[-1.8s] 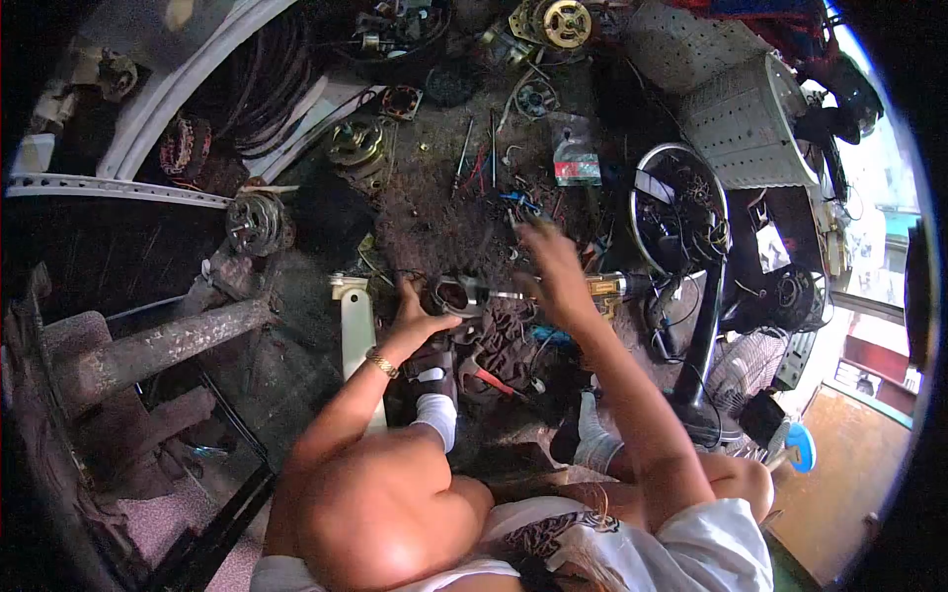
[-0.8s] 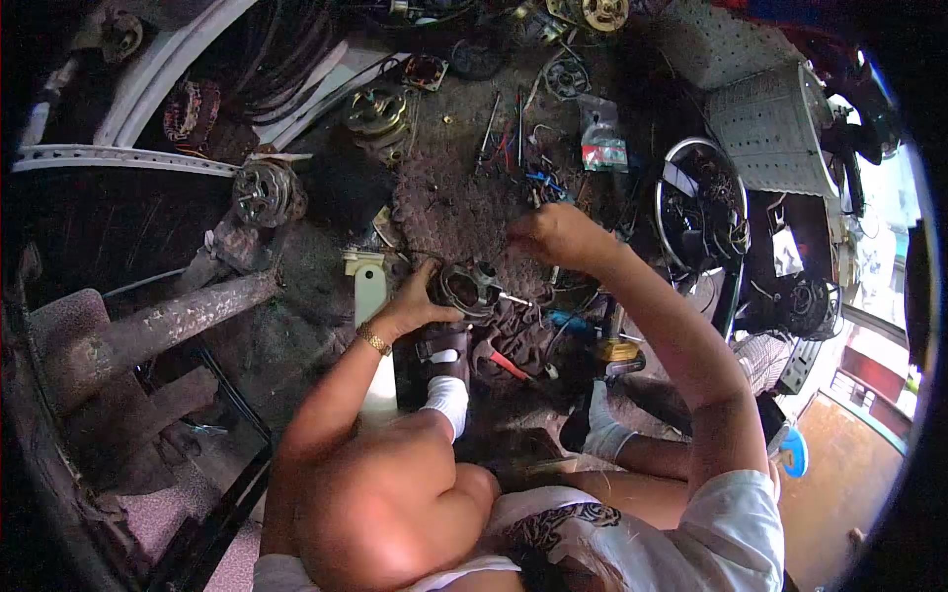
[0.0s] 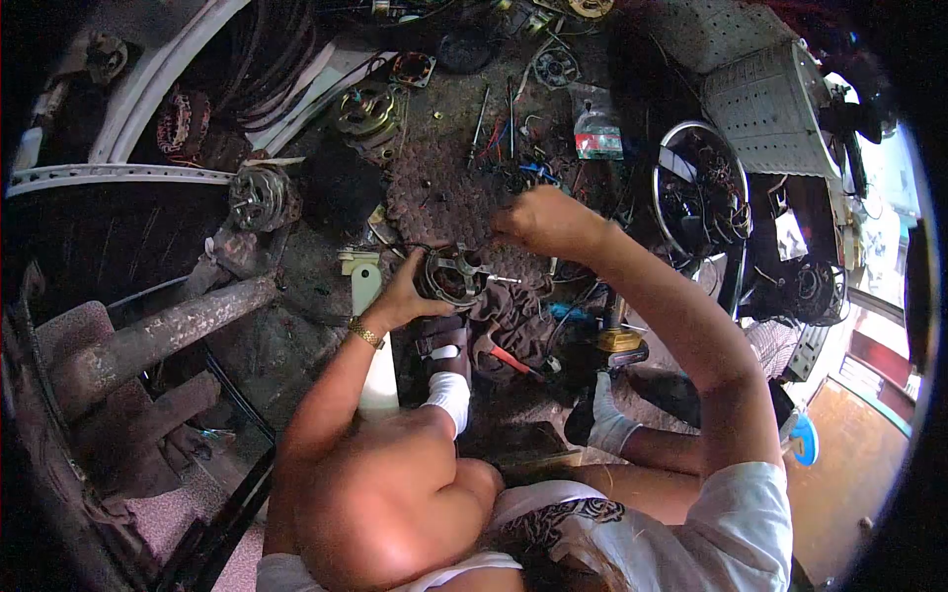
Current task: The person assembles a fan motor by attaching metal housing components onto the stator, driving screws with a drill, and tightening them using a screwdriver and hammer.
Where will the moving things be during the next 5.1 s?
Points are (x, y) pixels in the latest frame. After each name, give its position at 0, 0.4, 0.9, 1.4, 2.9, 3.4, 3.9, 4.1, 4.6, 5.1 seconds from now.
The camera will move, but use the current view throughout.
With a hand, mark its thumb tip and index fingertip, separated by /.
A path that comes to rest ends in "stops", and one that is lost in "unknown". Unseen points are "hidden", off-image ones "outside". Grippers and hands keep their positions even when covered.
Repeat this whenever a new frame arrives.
silver fan motor with shaft: (450, 277) (428, 264) (429, 246) (420, 245) (398, 246) (383, 246) (395, 271) (391, 288) (388, 293) (410, 286)
red-handled claw hammer: (512, 361) (512, 361) (519, 356) (525, 351) (491, 272) (526, 299) (509, 342) (515, 346) stops
left hand: (449, 309)/(428, 246) (394, 239)/(440, 244) (389, 231)/(438, 227) (378, 226)/(424, 220) (355, 240)/(409, 224) (349, 251)/(401, 229) (356, 247)/(415, 240) (348, 254)/(424, 263) (358, 255)/(422, 269) (374, 252)/(412, 258)
right hand: (509, 238)/(506, 225) (511, 345)/(517, 333) (512, 359)/(510, 347) (508, 353)/(510, 330) (485, 281)/(488, 268) (513, 318)/(517, 303) (501, 306)/(501, 283) (451, 228)/(444, 200) (436, 217)/(454, 221) (485, 233)/(494, 226)

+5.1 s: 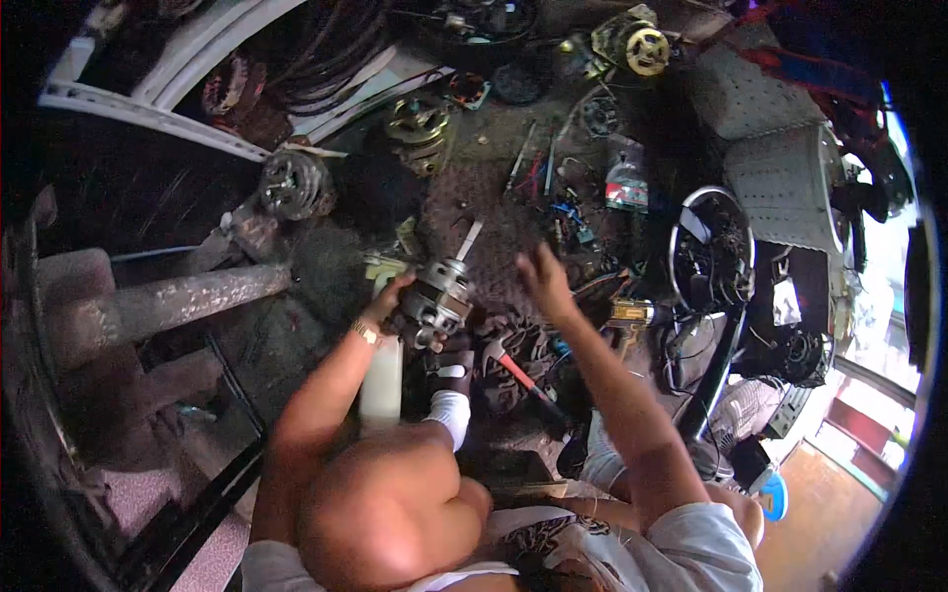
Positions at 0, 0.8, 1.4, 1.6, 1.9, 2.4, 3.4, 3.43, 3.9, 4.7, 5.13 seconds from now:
silver fan motor with shaft: (437, 302) (455, 307) (461, 288) (461, 287) (457, 286) (466, 291) (444, 274) (446, 275) (456, 271) (475, 304) (476, 274)
blue-handled screwdriver: (561, 348) (561, 348) (561, 348) (561, 348) (561, 348) (561, 348) (603, 326) (596, 299) (641, 226) (551, 266) (551, 266)
left hand: (410, 262)/(442, 275) (442, 278)/(469, 293) (475, 272)/(442, 256) (476, 274)/(444, 258) (469, 274)/(445, 261) (470, 270)/(472, 279) (417, 243)/(464, 251) (420, 245)/(465, 253) (430, 244)/(472, 254) (461, 308)/(483, 266) (482, 308)/(469, 247)
right hand: (517, 263)/(524, 258) (616, 285)/(621, 275) (652, 292)/(665, 297) (647, 298)/(657, 301) (648, 301)/(658, 303) (579, 366)/(582, 361) (637, 338)/(636, 317) (636, 322)/(636, 298) (568, 213)/(573, 164) (534, 255)/(542, 247) (535, 248)/(535, 253)

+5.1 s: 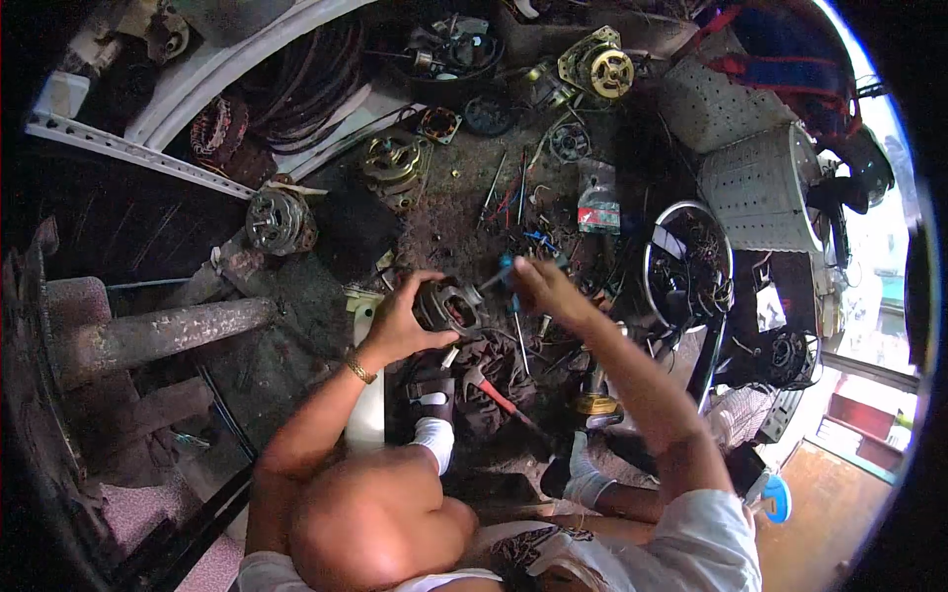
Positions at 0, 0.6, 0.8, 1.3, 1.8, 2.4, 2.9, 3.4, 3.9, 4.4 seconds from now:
silver fan motor with shaft: (446, 305) (465, 301) (446, 304) (429, 323) (429, 311) (429, 317) (421, 337) (418, 338) (426, 336) (432, 335)
blue-handled screwdriver: (514, 299) (514, 299) (514, 299) (514, 299) (517, 299) (548, 260) (479, 270) stops
left hand: (453, 336)/(439, 279) (440, 329)/(412, 300) (439, 329)/(409, 286) (407, 305)/(427, 304) (411, 286)/(427, 294) (421, 299)/(415, 278) (396, 317)/(414, 303) (398, 322)/(412, 311) (399, 321)/(412, 314) (407, 298)/(440, 309)
right hand: (502, 277)/(504, 282) (472, 303)/(484, 275) (457, 310)/(474, 269) (457, 309)/(469, 276) (524, 346)/(538, 330) (566, 313)/(569, 288) (495, 289)/(498, 280) (487, 293)/(498, 295) stops

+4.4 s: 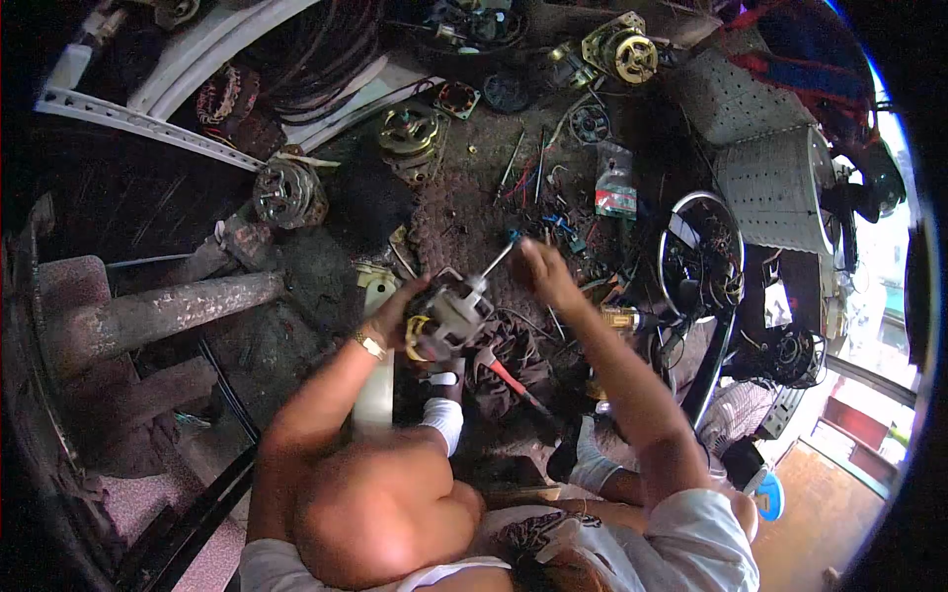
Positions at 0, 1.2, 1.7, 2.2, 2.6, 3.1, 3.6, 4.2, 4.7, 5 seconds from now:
silver fan motor with shaft: (449, 314) (428, 251) (423, 250) (419, 252) (422, 261) (420, 266) (443, 289) (428, 287) (437, 288) (435, 277)
red-handled claw hammer: (512, 383) (529, 345) (498, 324) (518, 268) (520, 241) (501, 270) (527, 210) (548, 319) (507, 270) (554, 273)
left hand: (425, 275)/(457, 287) (404, 240)/(442, 229) (394, 243)/(422, 230) (396, 242)/(427, 230) (396, 253)/(427, 245) (394, 257)/(425, 246) (413, 271)/(455, 273) (396, 271)/(435, 264) (405, 270)/(446, 266) (405, 265)/(440, 259)
right hand: (506, 271)/(514, 279) (509, 352)/(511, 333) (477, 319)/(475, 294) (497, 275)/(498, 268) (502, 255)/(501, 240) (481, 283)/(480, 253) (519, 224)/(520, 192) (529, 324)/(531, 315) (512, 279)/(515, 269) (533, 281)/(535, 278)

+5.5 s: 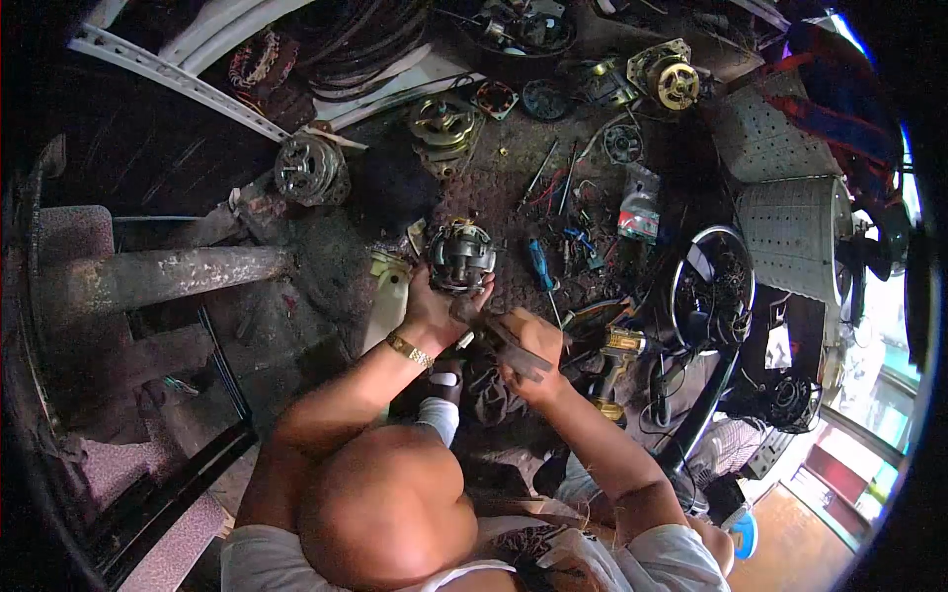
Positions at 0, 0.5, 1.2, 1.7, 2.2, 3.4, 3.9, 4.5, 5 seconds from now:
silver fan motor with shaft: (461, 256) (461, 252) (443, 243) (443, 250) (440, 261) (455, 301) (460, 296) (451, 274) (450, 300)
red-handled claw hammer: (515, 352) (499, 343) (537, 327) (552, 325) (508, 354) (514, 374) stops
blue-handled screwdriver: (544, 274) (544, 274) (544, 274) (544, 274) (544, 274) (544, 274) (544, 274) (547, 237) (563, 258)
left hand: (431, 256)/(470, 252) (430, 257)/(464, 252) (417, 249)/(465, 245) (422, 255)/(461, 250) (415, 256)/(453, 254) (425, 294)/(434, 247) (435, 297)/(449, 276) (457, 259)/(454, 248) (439, 285)/(443, 288)
right hand: (491, 343)/(491, 321) (491, 336)/(500, 319) (511, 318)/(522, 298) (520, 323)/(532, 305) (510, 367)/(514, 350) (510, 263)/(521, 264) (524, 252)/(536, 259) (572, 282)/(572, 253) (581, 301)/(582, 274)

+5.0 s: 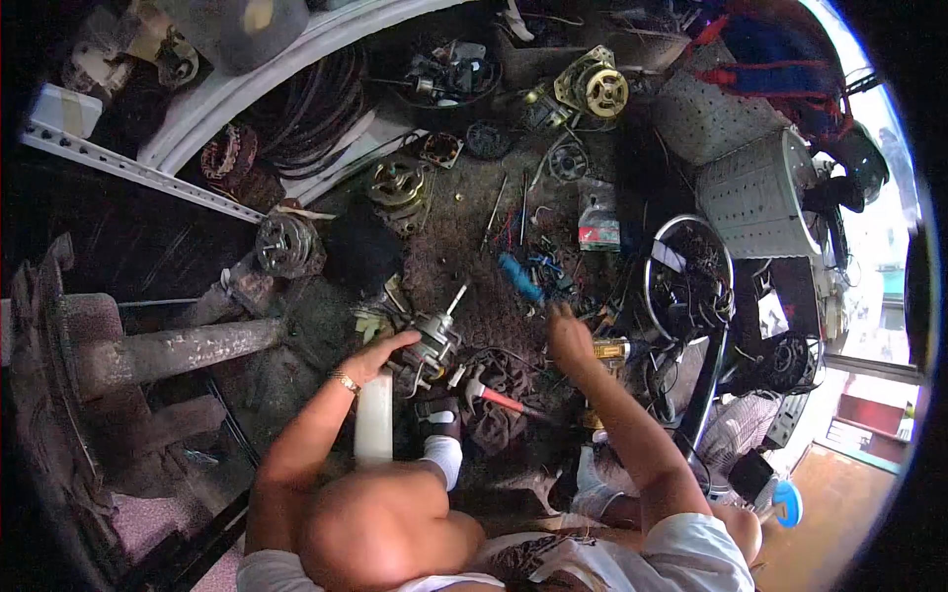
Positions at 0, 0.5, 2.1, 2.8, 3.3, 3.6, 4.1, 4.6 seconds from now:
silver fan motor with shaft: (428, 343) (430, 352) (445, 347) (408, 318) (406, 343) (434, 362) (435, 361) (434, 353)
blue-handled screwdriver: (527, 284) (508, 327) (508, 327) (507, 254) (514, 298) (490, 330) stops
left hand: (414, 332)/(421, 334) (400, 329)/(420, 334) (419, 335)/(437, 327) (383, 300)/(439, 307) (383, 320)/(424, 326) (400, 348)/(432, 350) (413, 358)/(433, 331) (421, 355)/(434, 320)
right hand: (553, 321)/(549, 295) (492, 308)/(506, 303) (489, 283)/(505, 287) (546, 290)/(551, 276) (538, 340)/(541, 312) (473, 309)/(463, 289) (489, 310)/(500, 310) (496, 312)/(497, 304)

